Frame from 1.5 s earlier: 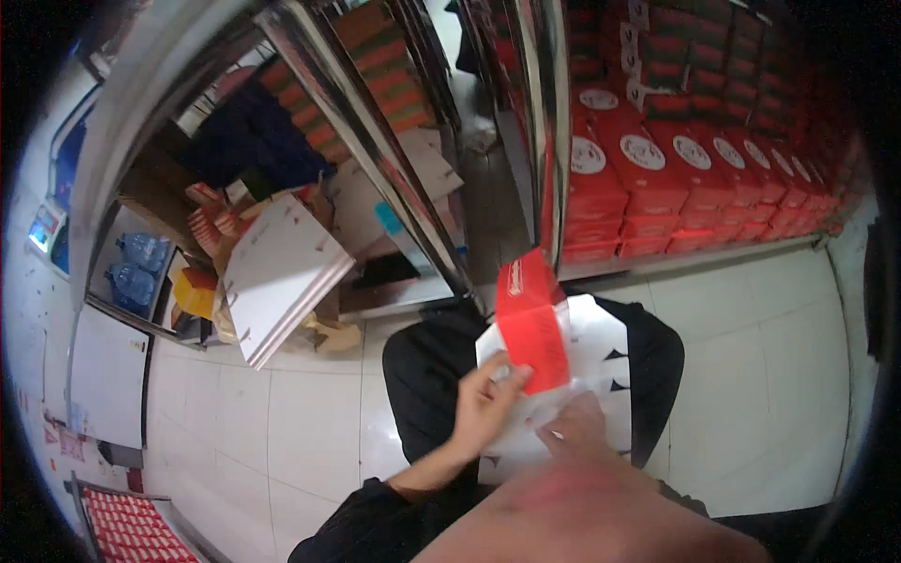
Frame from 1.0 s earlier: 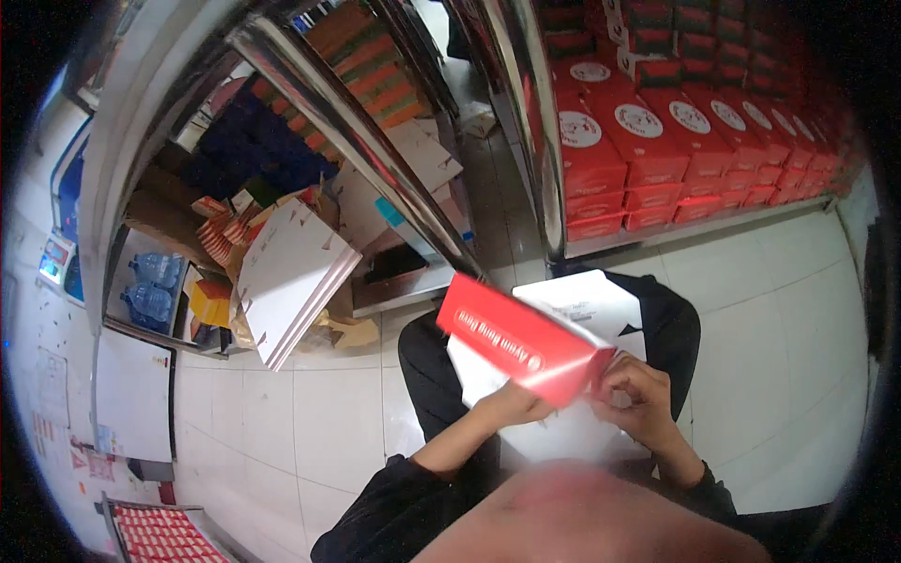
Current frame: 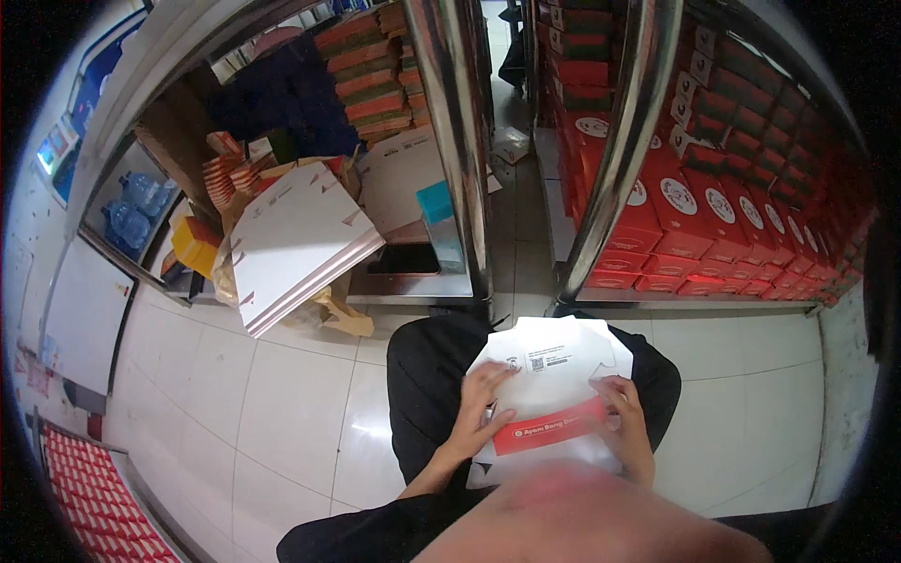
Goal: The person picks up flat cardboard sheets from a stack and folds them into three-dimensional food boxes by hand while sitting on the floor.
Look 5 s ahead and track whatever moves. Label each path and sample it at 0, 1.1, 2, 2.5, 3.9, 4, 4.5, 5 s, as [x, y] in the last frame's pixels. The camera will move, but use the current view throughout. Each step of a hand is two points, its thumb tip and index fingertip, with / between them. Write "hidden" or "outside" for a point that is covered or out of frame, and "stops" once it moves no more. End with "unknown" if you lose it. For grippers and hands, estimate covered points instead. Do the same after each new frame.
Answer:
red and white cardboard food box: [549, 401] [564, 397] [561, 371] [556, 378] [630, 367] [640, 372] [734, 380] [693, 408]
left hand: [509, 404]/[505, 371] [516, 381]/[502, 359] [510, 371]/[517, 348] [523, 417]/[556, 360] [596, 369]/[582, 341] [606, 367]/[587, 336] [699, 515]/[804, 438] unknown
right hand: [584, 420]/[595, 384] [608, 396]/[615, 368] [621, 387]/[604, 370] [565, 425]/[570, 352] [649, 418]/[645, 392] [645, 422]/[643, 398] [729, 433]/[743, 412] [680, 455]/[674, 411]

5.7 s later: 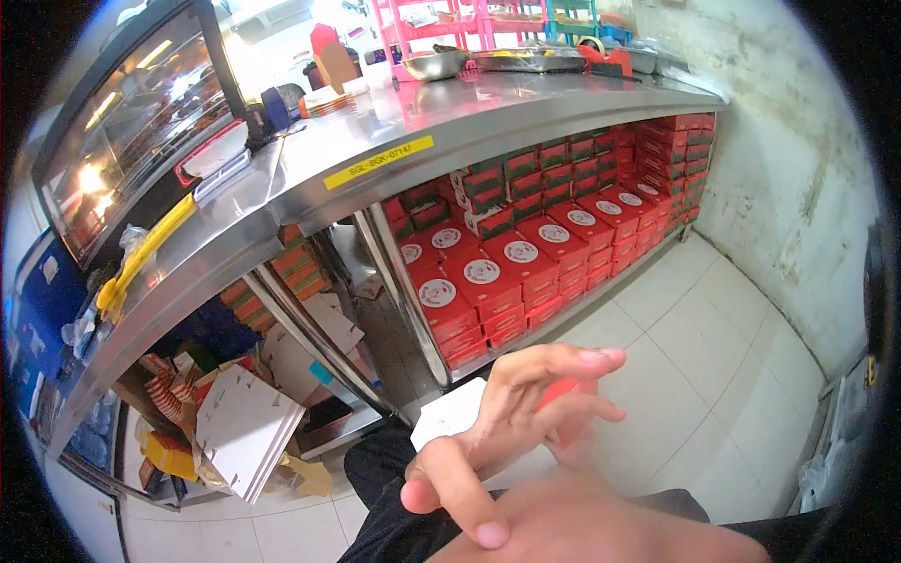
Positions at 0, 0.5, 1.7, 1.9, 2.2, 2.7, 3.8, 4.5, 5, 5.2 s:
red and white cardboard food box: [566, 394] [570, 391] [645, 318] [624, 331] [536, 316] [457, 225] [450, 230] stops
red and white cardboard food box: hidden hidden [482, 445] [482, 445] [482, 445] [476, 440] [515, 397] [527, 422] [494, 425] [498, 402]
left hand: [457, 451]/[529, 455] [440, 437]/[498, 450] [565, 463]/[550, 434] [564, 462]/[549, 434] [560, 465]/[547, 439] [539, 449]/[528, 437] [556, 429]/[551, 419] [515, 451]/[512, 443] [501, 468]/[492, 458] [449, 438]/[414, 422]
right hand: [591, 429]/[574, 403] [591, 429]/[566, 401] [611, 396]/[647, 368] [582, 384]/[626, 365] [549, 354]/[576, 324] [470, 232]/[456, 218] [572, 446]/[576, 420] [579, 419]/[573, 399] [525, 475]/[507, 448] [550, 459]/[544, 421]

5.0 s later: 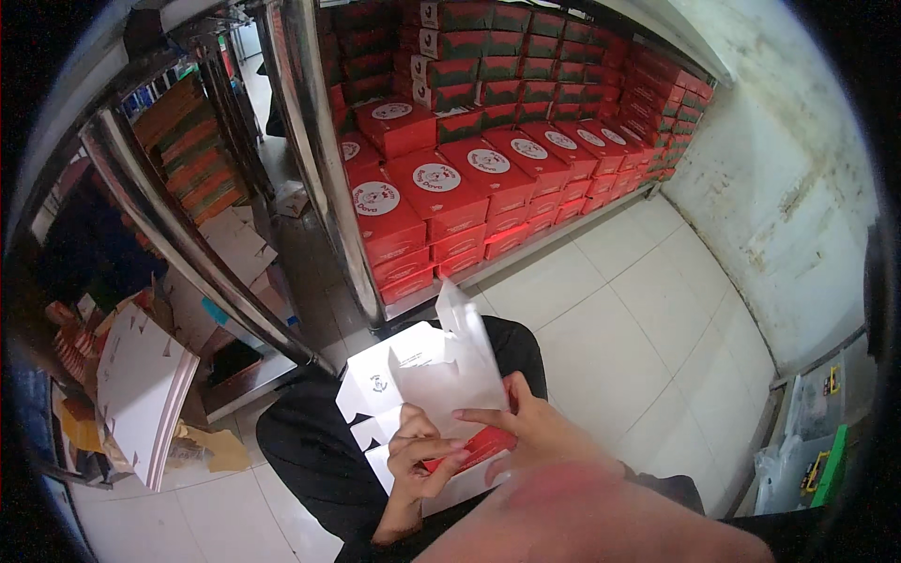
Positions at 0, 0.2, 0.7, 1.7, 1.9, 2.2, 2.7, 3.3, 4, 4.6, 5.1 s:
red and white cardboard food box: [458, 394] [461, 359] [391, 377] [389, 389] [395, 380] [385, 382] [397, 354] [396, 373] [409, 401] [403, 387] [413, 405]
left hand: [461, 449]/[450, 438] [386, 408]/[335, 382] [431, 414]/[425, 371] [427, 414]/[421, 408] [436, 415]/[429, 408] [437, 411]/[431, 403] [412, 388]/[405, 376] [448, 442]/[456, 420] [367, 416]/[361, 403] [351, 417]/[341, 390] [379, 425]/[372, 396]
right hand: [489, 453]/[465, 419] [521, 432]/[513, 381] [467, 407]/[484, 352] [481, 409]/[482, 396] [471, 392]/[459, 372] [457, 407]/[429, 386] [444, 406]/[452, 406] [490, 413]/[487, 379] [439, 376]/[427, 365] [446, 370]/[435, 357] [447, 404]/[442, 369]

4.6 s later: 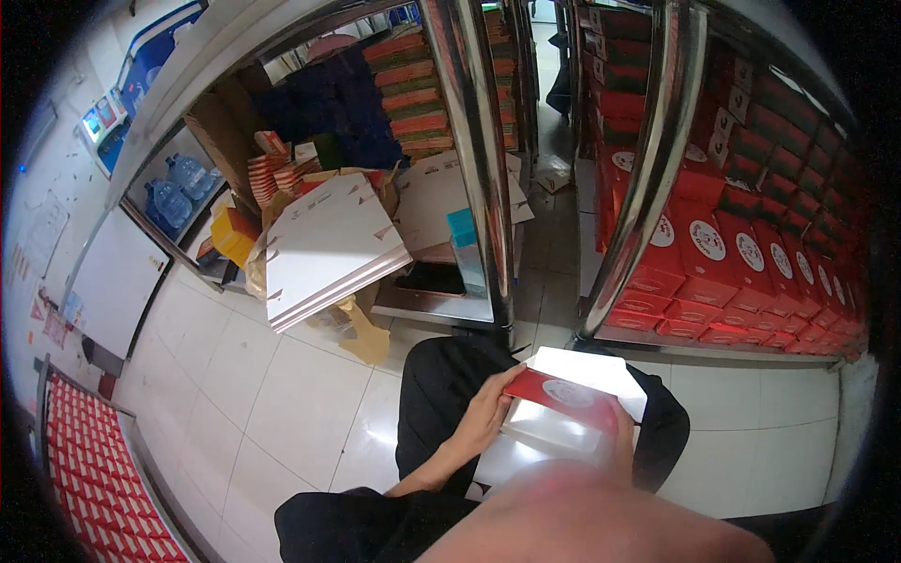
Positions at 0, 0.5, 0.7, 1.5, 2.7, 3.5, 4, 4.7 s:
red and white cardboard food box: [563, 401] [559, 421] [554, 419] [749, 260] [682, 182] stops
red and white cardboard food box: hidden hidden hidden [554, 429] [558, 433] [589, 420] [655, 415] [619, 423]
left hand: [511, 397]/[519, 369] [522, 418]/[539, 392] [516, 447]/[565, 403] [622, 478]/[642, 441] [577, 497]/[585, 480] [594, 475]/[600, 450] [612, 503]/[627, 490] [580, 450]/[587, 434]
right hand: [609, 414]/[608, 396] [588, 442]/[607, 410] [558, 470]/[589, 391] [750, 309]/[801, 261] [610, 481]/[606, 469] [575, 538]/[609, 496] [667, 513]/[689, 468] [645, 448]/[650, 424]

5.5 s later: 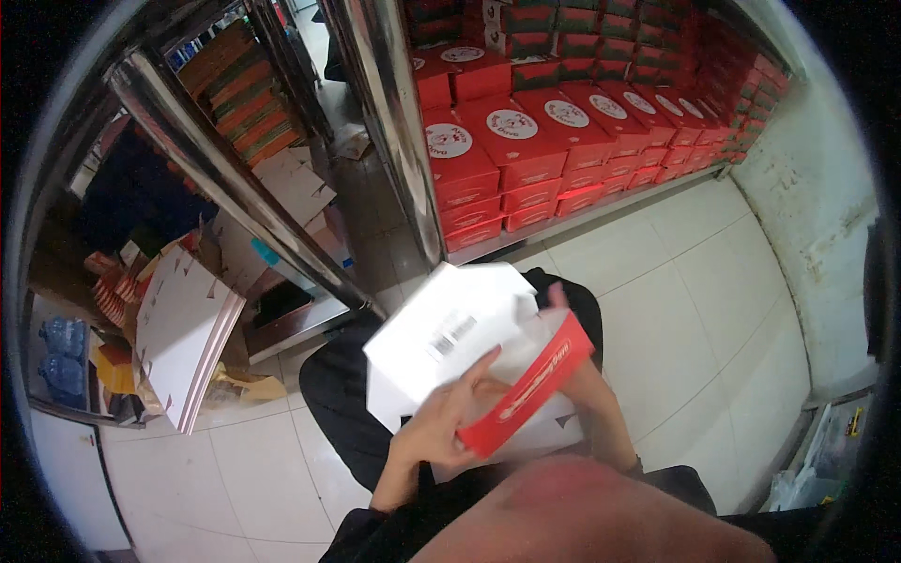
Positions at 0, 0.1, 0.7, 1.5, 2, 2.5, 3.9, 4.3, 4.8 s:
red and white cardboard food box: [479, 359] [441, 344] [452, 355] [444, 342] [446, 358] [478, 343] [477, 372] [481, 373] [494, 357]
left hand: [491, 435]/[473, 346] [483, 409]/[476, 332] [478, 410]/[478, 399] [431, 350]/[421, 332] [479, 384]/[462, 351] [460, 418]/[474, 409] [408, 387]/[427, 370] [461, 409]/[456, 352] [482, 397]/[478, 334]
right hand: [523, 393]/[540, 312] [512, 392]/[544, 310] [522, 406]/[510, 395] [495, 416]/[499, 406] [513, 420]/[524, 402] [565, 392]/[568, 385] [529, 376]/[518, 359] [515, 395]/[513, 339] [508, 400]/[476, 363]

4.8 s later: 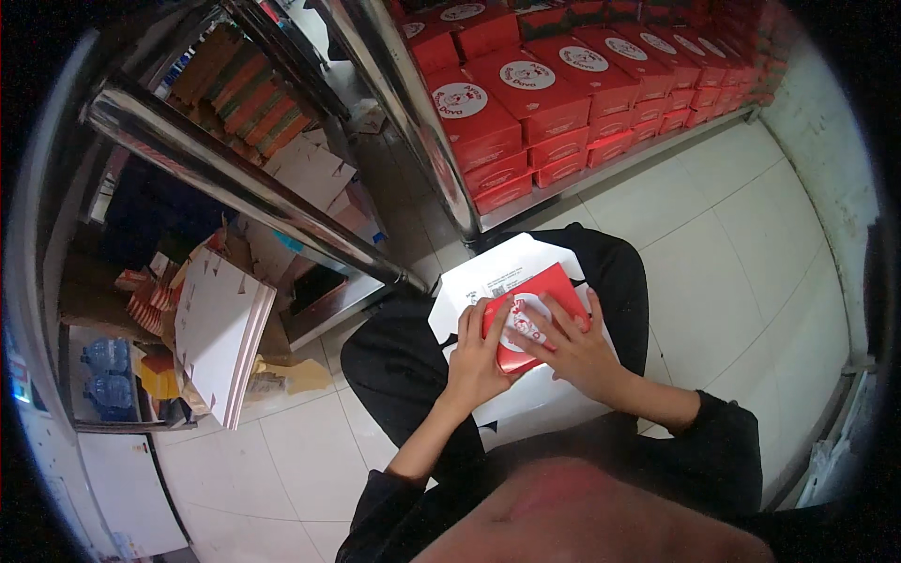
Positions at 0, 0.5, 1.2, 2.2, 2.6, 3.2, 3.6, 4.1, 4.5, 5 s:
red and white cardboard food box: [532, 321] [596, 247] outside hidden hidden hidden hidden hidden hidden hidden
red and white cardboard food box: hidden [511, 339] [521, 339] [519, 326] [522, 316] [542, 285] [585, 267] [599, 324] [573, 300] [636, 260]
left hand: [523, 363]/[513, 298] [613, 322]/[549, 244] [620, 340]/[605, 303] [582, 359]/[585, 339] [573, 350]/[572, 334] [622, 337]/[610, 304] [638, 348]/[633, 332] [573, 355]/[571, 341] [584, 345]/[578, 327] [551, 372]/[467, 280]
right hand: [550, 364]/[514, 329] [584, 344]/[561, 358] [559, 11]/outside [597, 391]/[582, 351] [591, 422]/[590, 370] [639, 357]/[644, 309] [656, 383]/[659, 331] [686, 313]/[699, 267] [614, 333]/[610, 292] [680, 333]/[700, 271]

